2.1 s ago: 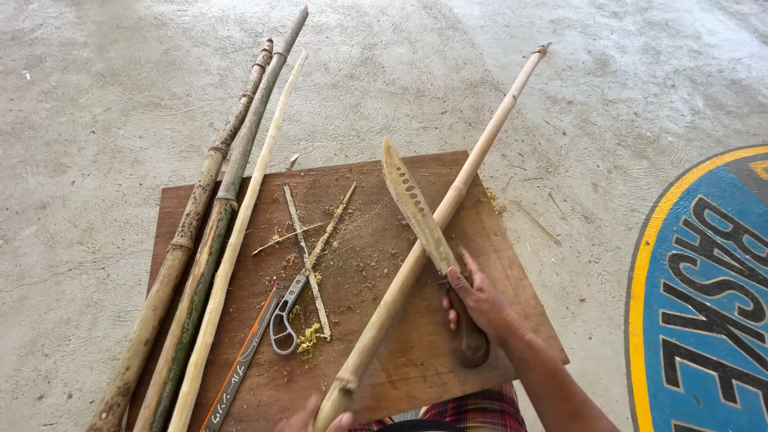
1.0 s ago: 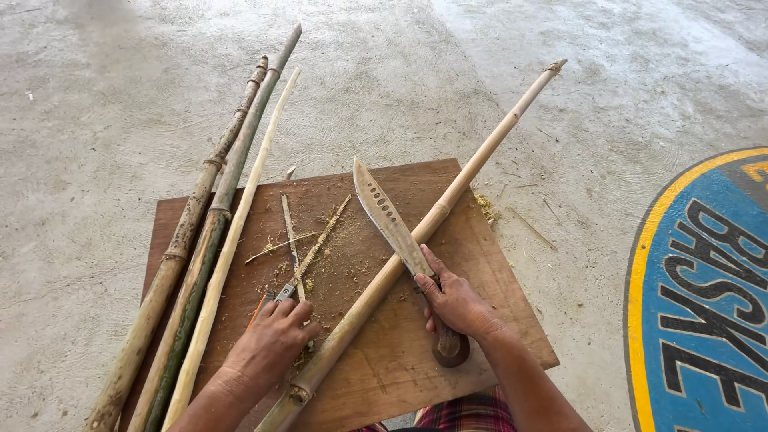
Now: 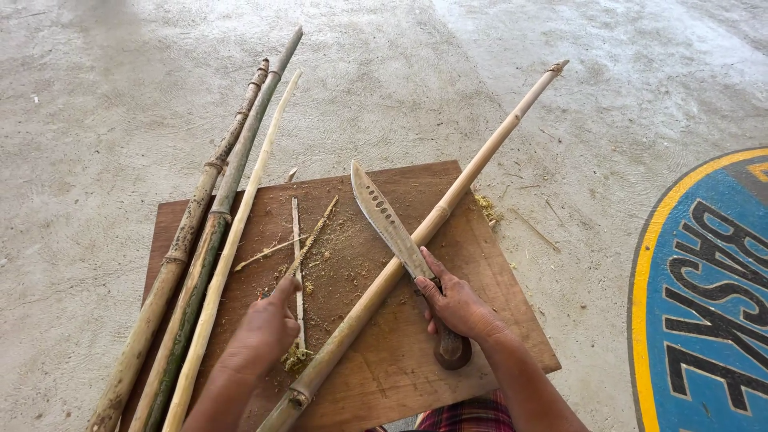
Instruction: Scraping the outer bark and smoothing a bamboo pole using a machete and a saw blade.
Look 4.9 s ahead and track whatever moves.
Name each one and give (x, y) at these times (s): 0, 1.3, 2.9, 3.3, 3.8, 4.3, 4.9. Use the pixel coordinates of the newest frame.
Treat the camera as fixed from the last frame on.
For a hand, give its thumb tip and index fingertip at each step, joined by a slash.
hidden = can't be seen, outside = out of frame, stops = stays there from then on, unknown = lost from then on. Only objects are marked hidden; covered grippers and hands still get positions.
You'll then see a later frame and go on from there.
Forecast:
scraped tan bamboo pole: (419, 238) (419, 238) (423, 236) (432, 230) (434, 217) stops
machete: (407, 250) (407, 250) (410, 254) (419, 218) (450, 193) (476, 158) (467, 163)
right hand: (416, 281)/(425, 249) (413, 277)/(423, 245) (415, 279)/(425, 245) (446, 248)/(453, 210) (474, 210)/(486, 208) (491, 178)/(498, 186) (478, 187)/(491, 190)

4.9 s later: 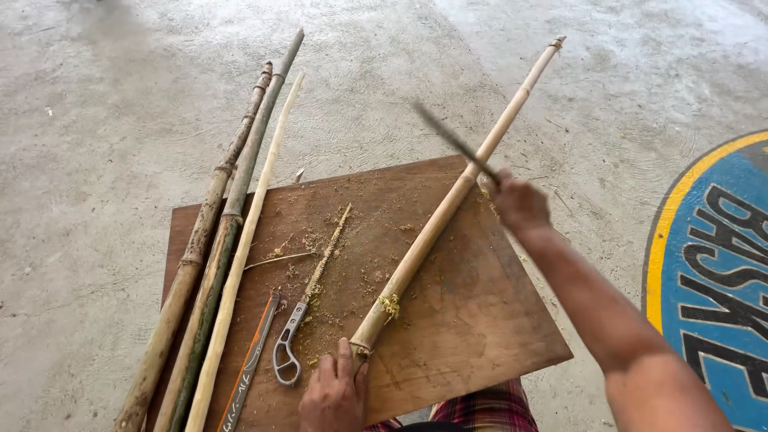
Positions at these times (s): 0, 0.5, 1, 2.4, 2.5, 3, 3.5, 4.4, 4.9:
machete: (473, 158) (421, 244) (424, 228) (394, 284) (406, 268) (402, 275) (455, 173) (396, 278) (443, 192)
left hand: (366, 370)/(341, 336) (364, 367)/(341, 333) (358, 357)/(334, 348) (365, 366)/(337, 350) (364, 364)/(336, 342) (372, 370)/(339, 338) (358, 354)/(334, 335) stops
right hand: (485, 182)/(498, 184) (446, 247)/(463, 256) (442, 243)/(461, 245) (411, 282)/(429, 283) (423, 276)/(441, 279) (421, 279)/(438, 285) (474, 187)/(487, 198) (414, 283)/(429, 280) (460, 204)/(474, 213)

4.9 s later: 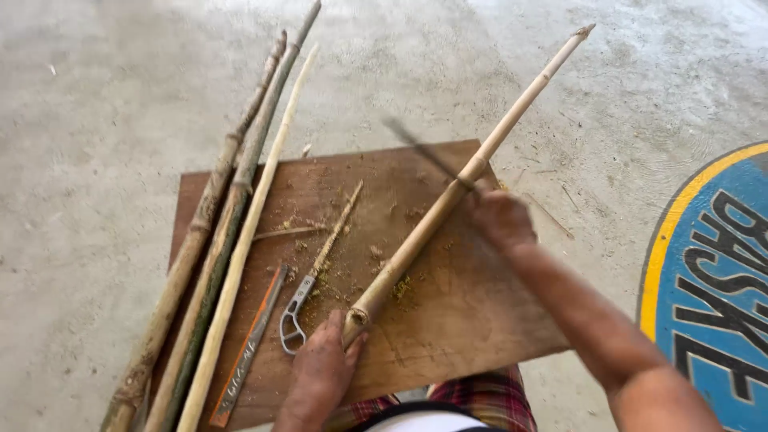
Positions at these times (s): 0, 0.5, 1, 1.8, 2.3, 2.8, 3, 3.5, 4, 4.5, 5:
machete: (454, 176) (469, 152) (393, 272) (419, 236) (385, 271) (452, 195) (395, 257) (434, 215) (492, 157) (474, 166) (395, 274)
left hand: (363, 335)/(341, 319) (355, 338)/(329, 332) (358, 339)/(335, 328) (358, 337)/(336, 331) (357, 346)/(335, 335) (363, 346)/(339, 324) (360, 351)/(335, 323) (355, 339)/(333, 311) (345, 345)/(333, 307) (358, 348)/(346, 330) (359, 347)/(345, 330)
right hand: (471, 190)/(484, 200) (484, 170)/(494, 184) (416, 278)/(430, 287) (446, 248)/(460, 252) (416, 277)/(426, 278) (481, 203)/(472, 181) (421, 267)/(432, 263) (460, 232)/(471, 234) (512, 175)/(516, 188) (496, 187)/(508, 203) (431, 273)/(442, 278)

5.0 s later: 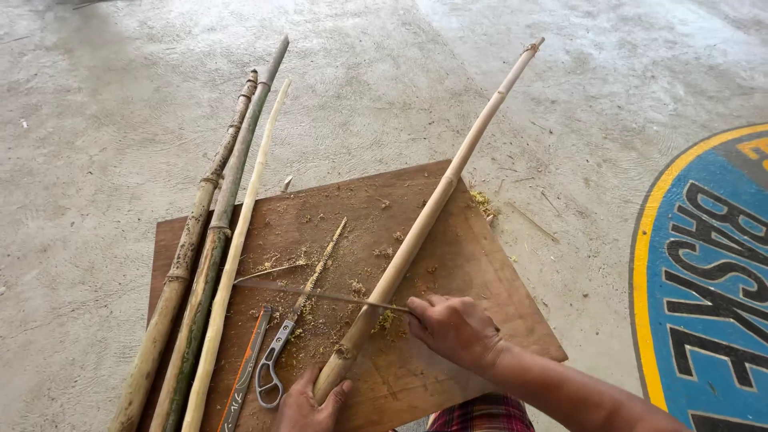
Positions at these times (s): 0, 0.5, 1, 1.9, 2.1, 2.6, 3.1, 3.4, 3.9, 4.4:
machete: (376, 305) (443, 184) (442, 175) (453, 188) (388, 302) (451, 173) (428, 203) (422, 216) (465, 163) (396, 270)
left hand: (348, 383)/(333, 366) (353, 394)/(336, 365) (354, 396)/(333, 357) (353, 398)/(331, 365) (355, 397)/(334, 367) (337, 371)/(335, 370) (343, 375)/(335, 372) (346, 374)/(335, 369) (350, 382)/(337, 370) (351, 382)/(332, 367)
right hand: (410, 301)/(423, 304) (462, 202)/(472, 209) (460, 192)/(469, 199) (473, 206)/(484, 213) (414, 306)/(426, 311) (471, 190)/(483, 198) (453, 218)/(466, 230) (451, 227)/(455, 220) (482, 185)/(493, 192) (430, 271)/(442, 272)

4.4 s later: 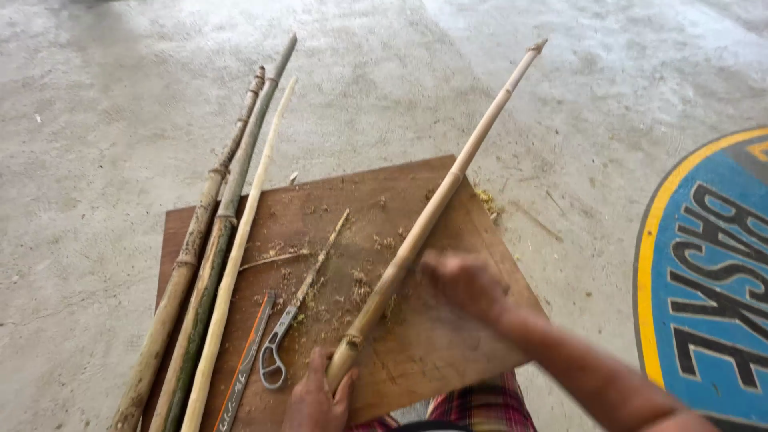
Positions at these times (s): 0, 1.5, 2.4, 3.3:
machete: (400, 260) (416, 233) (454, 163) (427, 210)
left hand: (353, 368)/(336, 354) (359, 384)/(340, 365) (356, 384)/(342, 366) (354, 381)/(340, 353)
right hand: (433, 262)/(444, 263) (443, 235)/(435, 226) (476, 182)/(479, 186) (455, 224)/(467, 231)

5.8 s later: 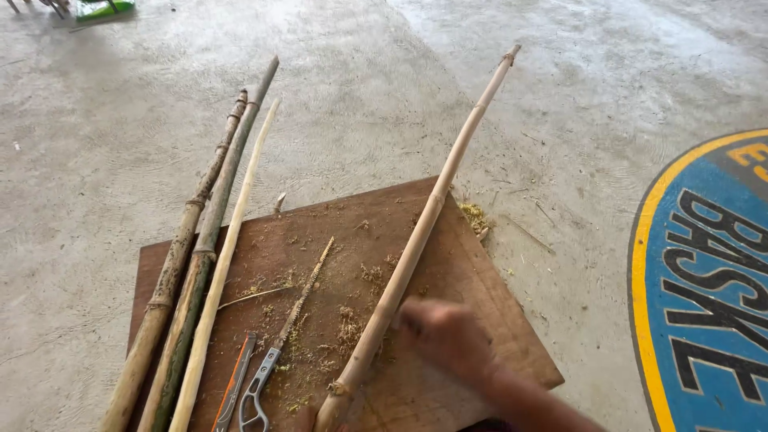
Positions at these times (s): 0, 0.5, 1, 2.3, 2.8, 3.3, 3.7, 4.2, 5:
machete: (379, 311) (429, 191) (369, 328) (380, 295) (415, 223) (422, 209) (388, 308) (423, 212) (415, 245)
right hand: (398, 318)/(411, 324) (446, 210)/(456, 209) (393, 335)/(409, 326) (411, 298)/(431, 307) (435, 237)/(451, 240) (446, 225)/(458, 215) (423, 313)/(430, 315) (447, 224)/(462, 231) (437, 255)/(452, 263)

